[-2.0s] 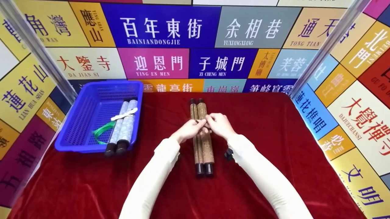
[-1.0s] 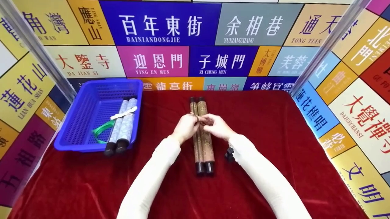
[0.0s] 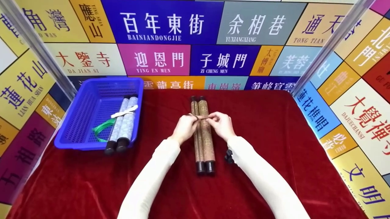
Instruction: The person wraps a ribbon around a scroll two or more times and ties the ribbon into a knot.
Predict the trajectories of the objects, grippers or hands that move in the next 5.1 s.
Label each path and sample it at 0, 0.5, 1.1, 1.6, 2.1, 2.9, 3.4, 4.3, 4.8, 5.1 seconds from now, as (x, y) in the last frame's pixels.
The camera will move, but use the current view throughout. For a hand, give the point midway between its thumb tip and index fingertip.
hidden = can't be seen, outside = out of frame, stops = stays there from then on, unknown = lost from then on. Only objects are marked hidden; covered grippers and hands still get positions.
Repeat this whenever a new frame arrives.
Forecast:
thin brown ribbon: (202, 118) (203, 119) (200, 118) (199, 128) (201, 127) (201, 128) stops
left hand: (206, 116) (206, 117) (203, 116) (174, 128) (198, 126) (194, 128) (195, 128) (193, 126) (194, 129) (192, 129)
right hand: (211, 116) (210, 114) (208, 114) (226, 119) (213, 123) (216, 126) (215, 128) (212, 132) stops

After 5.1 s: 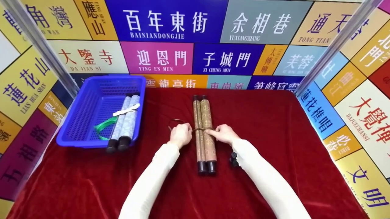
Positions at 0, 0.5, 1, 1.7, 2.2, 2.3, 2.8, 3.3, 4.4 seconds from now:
brown scroll with black ends: (204, 133) (204, 133) (204, 133) (204, 133) (204, 133) (204, 133) (204, 133) (203, 133) (227, 111)
thin brown ribbon: (200, 129) (201, 129) (199, 129) (201, 129) (202, 130) (202, 130) (202, 128) (199, 128) (210, 116)
left hand: (194, 128) (195, 128) (188, 128) (194, 128) (195, 128) (195, 128) (194, 123) (193, 126) (181, 122)
right hand: (215, 131) (212, 136) (210, 132) (213, 134) (219, 130) (219, 129) (219, 123) (206, 137) (229, 116)

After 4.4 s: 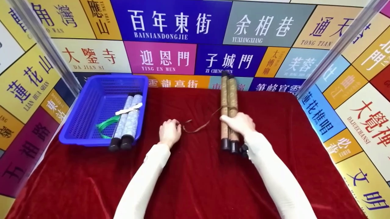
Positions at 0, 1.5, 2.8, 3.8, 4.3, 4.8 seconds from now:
brown scroll with black ends: (229, 112) (197, 133) stops
thin brown ribbon: (212, 117) (197, 127) (197, 127) (197, 127) (197, 128) (199, 130)
left hand: (183, 122) (195, 123) (194, 115) (186, 115) (186, 115) (193, 115)
right hand: (230, 117) (200, 137) (213, 124) (223, 112) (229, 112) (230, 115)

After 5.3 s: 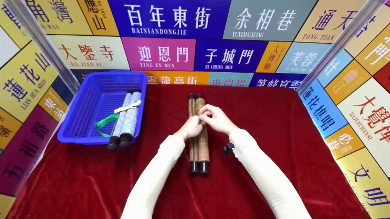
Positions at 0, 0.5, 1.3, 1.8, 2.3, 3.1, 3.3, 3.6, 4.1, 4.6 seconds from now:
left hand: (208, 120) (210, 118) (206, 118) (205, 120) (206, 118) (187, 123) (187, 123) (187, 123) (187, 124) (197, 115)
right hand: (204, 113) (214, 108) (209, 124) (204, 119) (206, 118) (221, 121) (222, 117) (224, 115) (239, 114) (216, 118)

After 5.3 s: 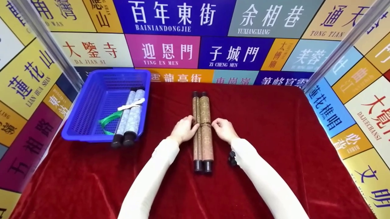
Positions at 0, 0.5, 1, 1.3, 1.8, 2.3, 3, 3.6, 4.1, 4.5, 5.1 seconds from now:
left hand: (200, 121) (197, 120) (199, 119) (207, 113) (209, 113) (205, 114) (207, 114) stops
right hand: (216, 122) (217, 122) (218, 121) (216, 114) (213, 113) (214, 115) (212, 117) (210, 117) (208, 119) (209, 119) (210, 116)

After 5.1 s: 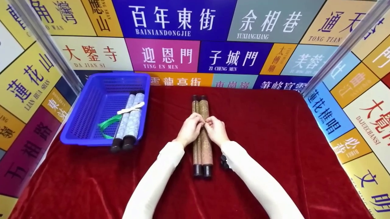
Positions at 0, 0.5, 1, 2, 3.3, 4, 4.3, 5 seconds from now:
green ribbon: (108, 122) (108, 122) (108, 122) (108, 122) (108, 122) (113, 120) (114, 122) (129, 118)
left hand: (207, 121) (205, 121) (196, 126) (196, 124) (109, 118) (112, 130) (111, 129) (136, 84)
right hand: (209, 120) (208, 121) (214, 123) (215, 126) (227, 126) stops

